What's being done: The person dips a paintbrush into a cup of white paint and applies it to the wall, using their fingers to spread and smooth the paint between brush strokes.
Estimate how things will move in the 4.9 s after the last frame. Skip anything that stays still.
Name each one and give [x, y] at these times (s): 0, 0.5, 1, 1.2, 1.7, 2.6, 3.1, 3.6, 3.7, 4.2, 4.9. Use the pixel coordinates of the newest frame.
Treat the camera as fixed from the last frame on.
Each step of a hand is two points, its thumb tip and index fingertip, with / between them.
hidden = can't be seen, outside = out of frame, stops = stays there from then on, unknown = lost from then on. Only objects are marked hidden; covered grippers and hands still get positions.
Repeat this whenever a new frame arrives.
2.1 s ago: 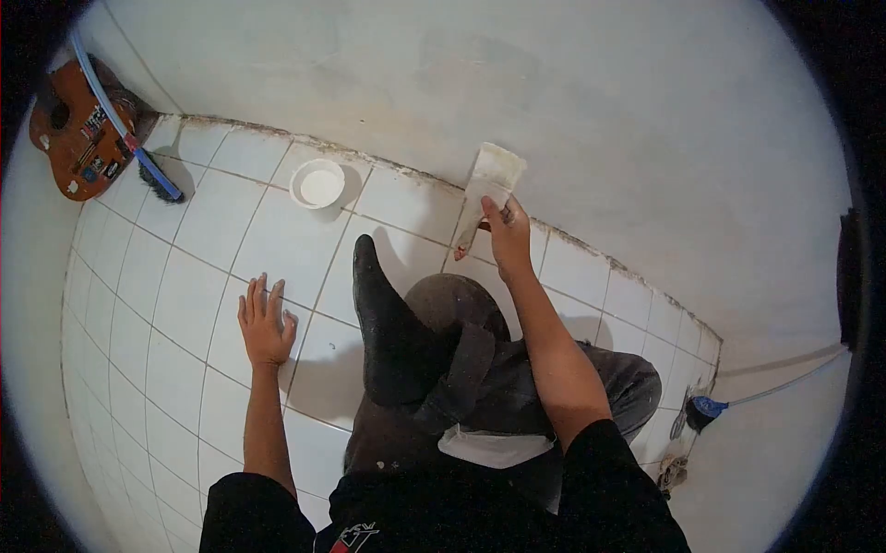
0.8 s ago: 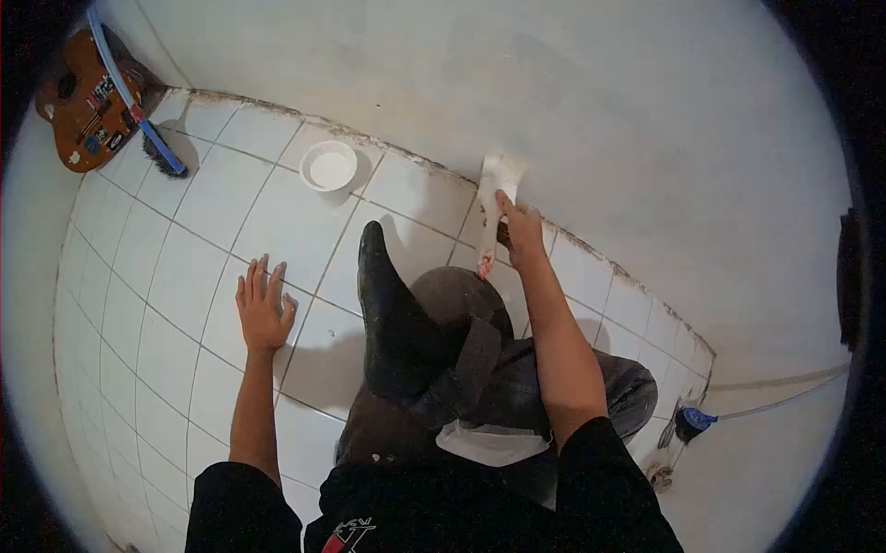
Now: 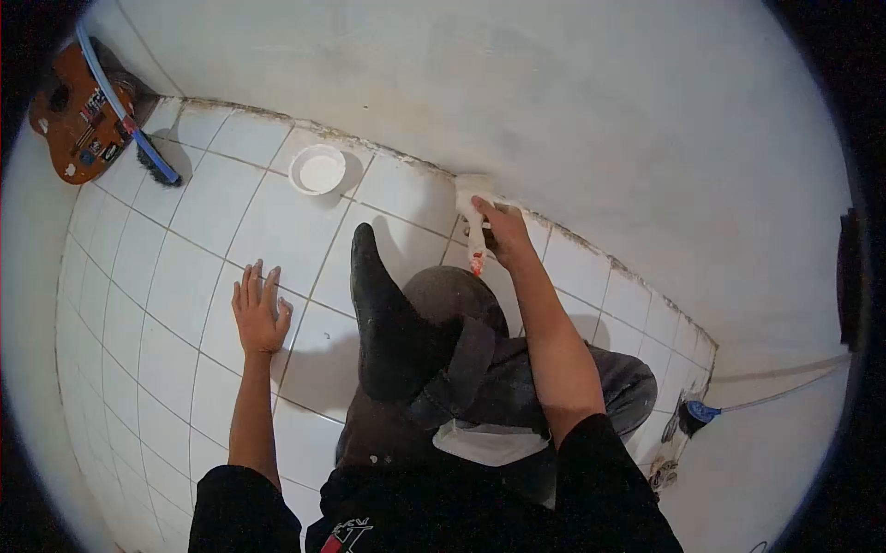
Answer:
white paintbrush with red-tipped handle: [475, 218] [476, 212] [457, 202] [459, 128] [317, 121] [325, 129] [435, 154] [436, 181] [447, 170] [458, 183] [464, 178]
right hand: [474, 195]/[473, 205] [471, 192]/[472, 188] [429, 200]/[445, 173] [428, 127]/[433, 99] [304, 129]/[313, 112] [312, 139]/[321, 121] [452, 153]/[444, 143] [442, 186]/[433, 180] [447, 185]/[450, 172] [459, 189]/[467, 169] [471, 166]/[472, 159]

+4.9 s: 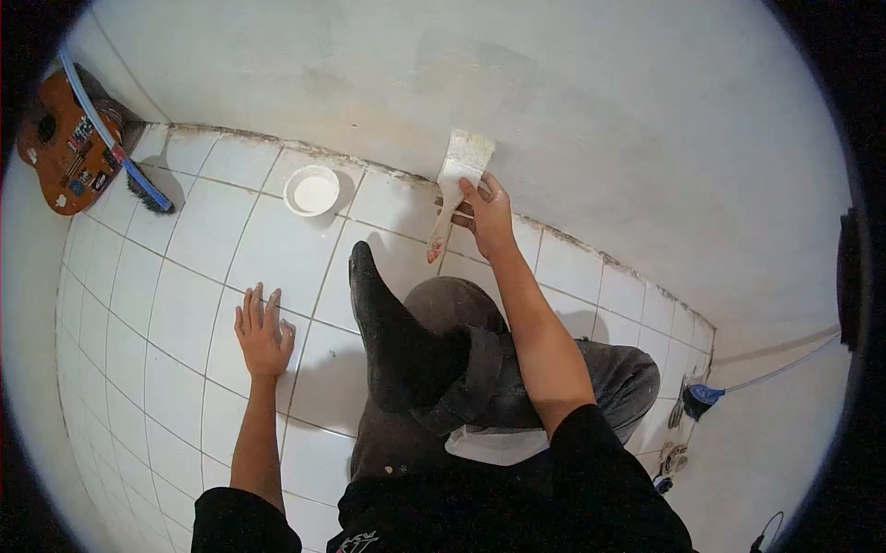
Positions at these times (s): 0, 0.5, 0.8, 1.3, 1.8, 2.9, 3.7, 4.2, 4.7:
white paintbrush with red-tipped handle: [455, 189] [448, 206] [461, 188] [439, 202] [439, 219] [410, 228] [427, 212] [342, 133] [317, 154]
right hand: [461, 178]/[462, 171] [452, 196]/[459, 187] [466, 177]/[470, 171] [442, 195]/[454, 188] [445, 206]/[455, 205] [417, 210]/[406, 204] [402, 210]/[411, 193] [326, 144]/[337, 128] [303, 163]/[313, 147]

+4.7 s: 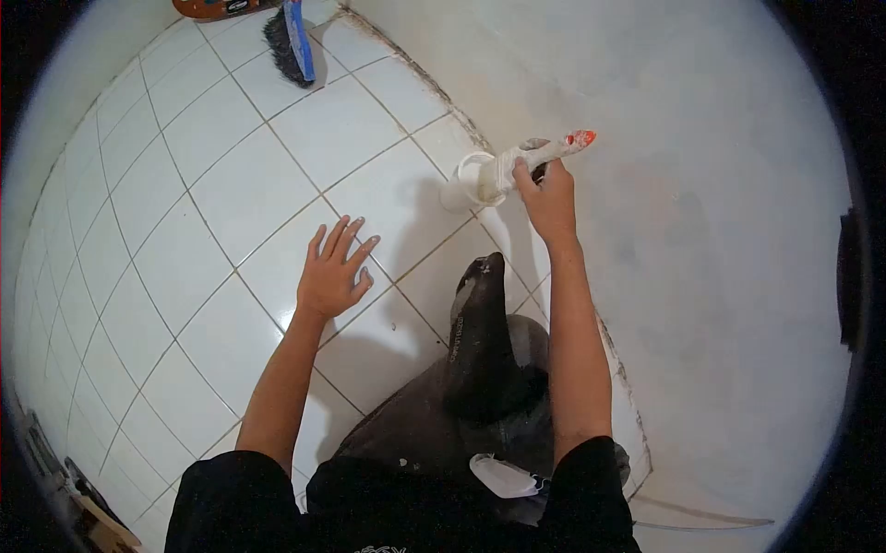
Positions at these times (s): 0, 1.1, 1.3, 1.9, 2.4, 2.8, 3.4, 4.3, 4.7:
white paintbrush with red-tipped handle: [529, 162] [568, 271] [550, 271] [539, 262] [540, 263] [544, 260] [554, 281] [543, 267] [542, 265]
right hand: [516, 160]/[524, 151] [583, 267]/[569, 254] [561, 262]/[551, 253] [543, 257]/[539, 252] [546, 255]/[544, 250] [549, 255]/[549, 250] [565, 274]/[561, 261] [554, 260]/[552, 253] [554, 259]/[551, 253]

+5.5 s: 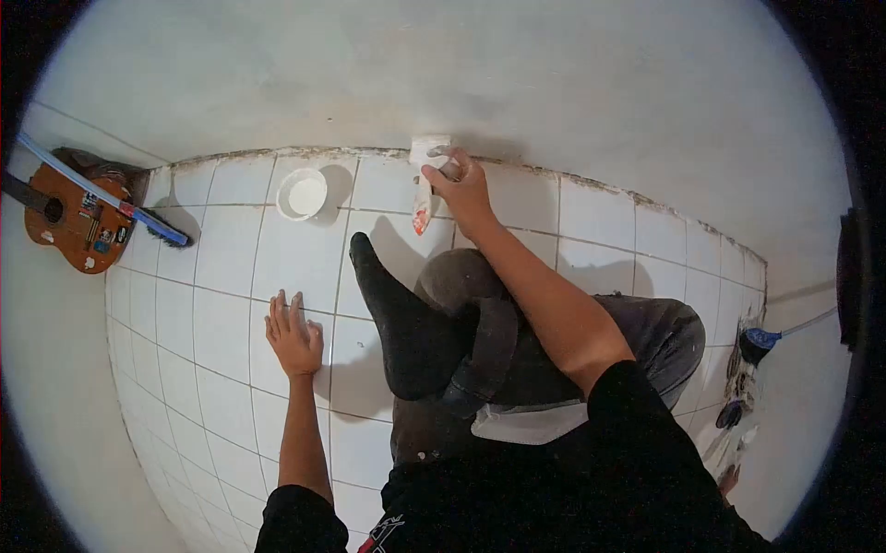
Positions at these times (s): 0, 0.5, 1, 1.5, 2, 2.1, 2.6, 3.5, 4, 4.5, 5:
white paintbrush with red-tipped handle: [426, 180] [426, 199] [433, 188] [425, 182] [434, 188] [432, 189] [441, 192] [414, 194] [419, 176] [285, 137] [290, 156]
right hand: [422, 171]/[428, 157] [421, 187]/[423, 174] [427, 177]/[427, 166] [417, 187]/[420, 174] [427, 186]/[428, 174] [426, 188]/[427, 174] [440, 178]/[443, 171] [410, 193]/[405, 179] [390, 187]/[396, 164] [268, 148]/[288, 134] [276, 170]/[297, 155]

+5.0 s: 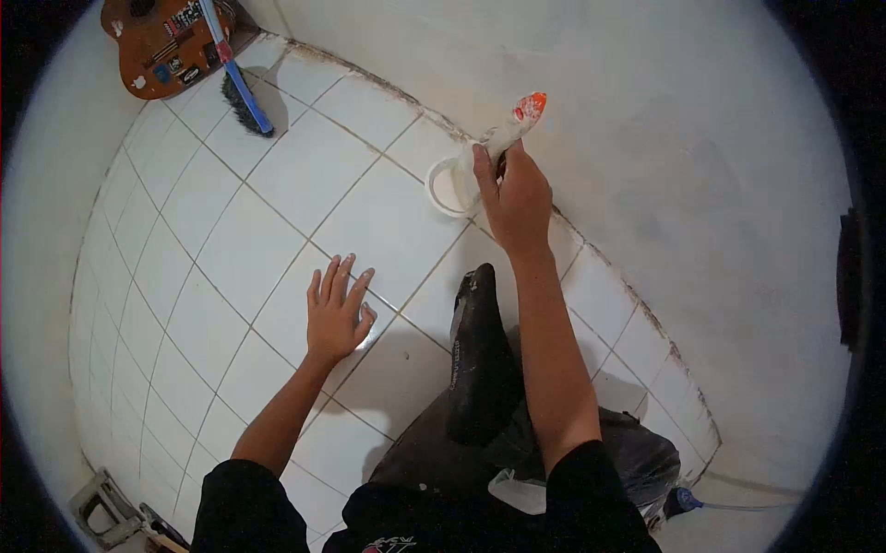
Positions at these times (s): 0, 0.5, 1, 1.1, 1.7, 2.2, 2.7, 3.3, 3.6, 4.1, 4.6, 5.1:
white paintbrush with red-tipped handle: [493, 149] [490, 151] [512, 154] [526, 158] [634, 189] [553, 218] [518, 233] [550, 225] [587, 219] [549, 228] [568, 222] [562, 221]
right hand: [472, 153]/[496, 152] [471, 153]/[495, 151] [493, 153]/[508, 159] [526, 147]/[526, 156] [664, 205]/[639, 173] [563, 214]/[557, 203] [516, 233]/[520, 216] [551, 219]/[559, 206] [592, 208]/[598, 202] [565, 204]/[562, 203] [584, 197]/[579, 195] [570, 203]/[565, 196]

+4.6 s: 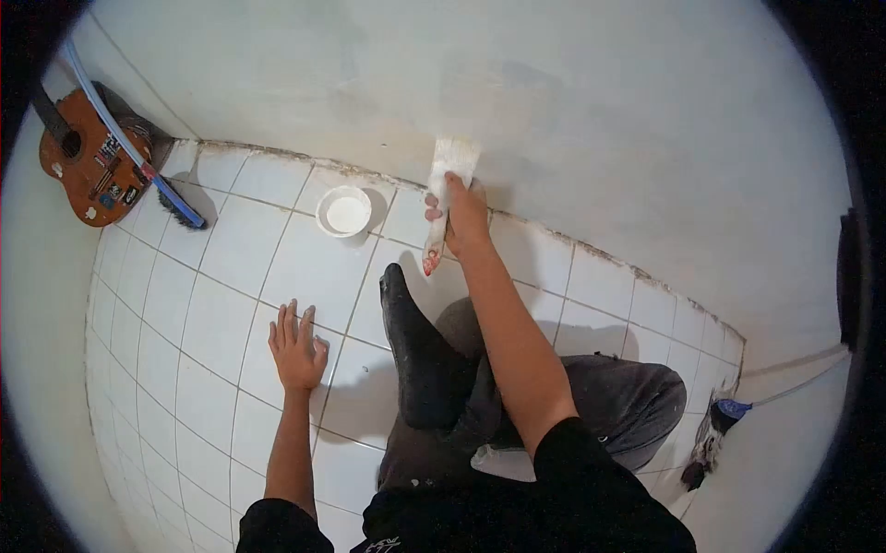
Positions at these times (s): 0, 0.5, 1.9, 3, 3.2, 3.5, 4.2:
white paintbrush with red-tipped handle: [446, 200] [434, 202] [424, 171] [346, 183] [349, 180] [378, 163] [359, 179]
right hand: [448, 173]/[448, 173] [432, 184]/[430, 180] [393, 161]/[409, 138] [328, 193]/[344, 186] [331, 188]/[346, 186] [352, 165]/[359, 155] [337, 185]/[353, 190]

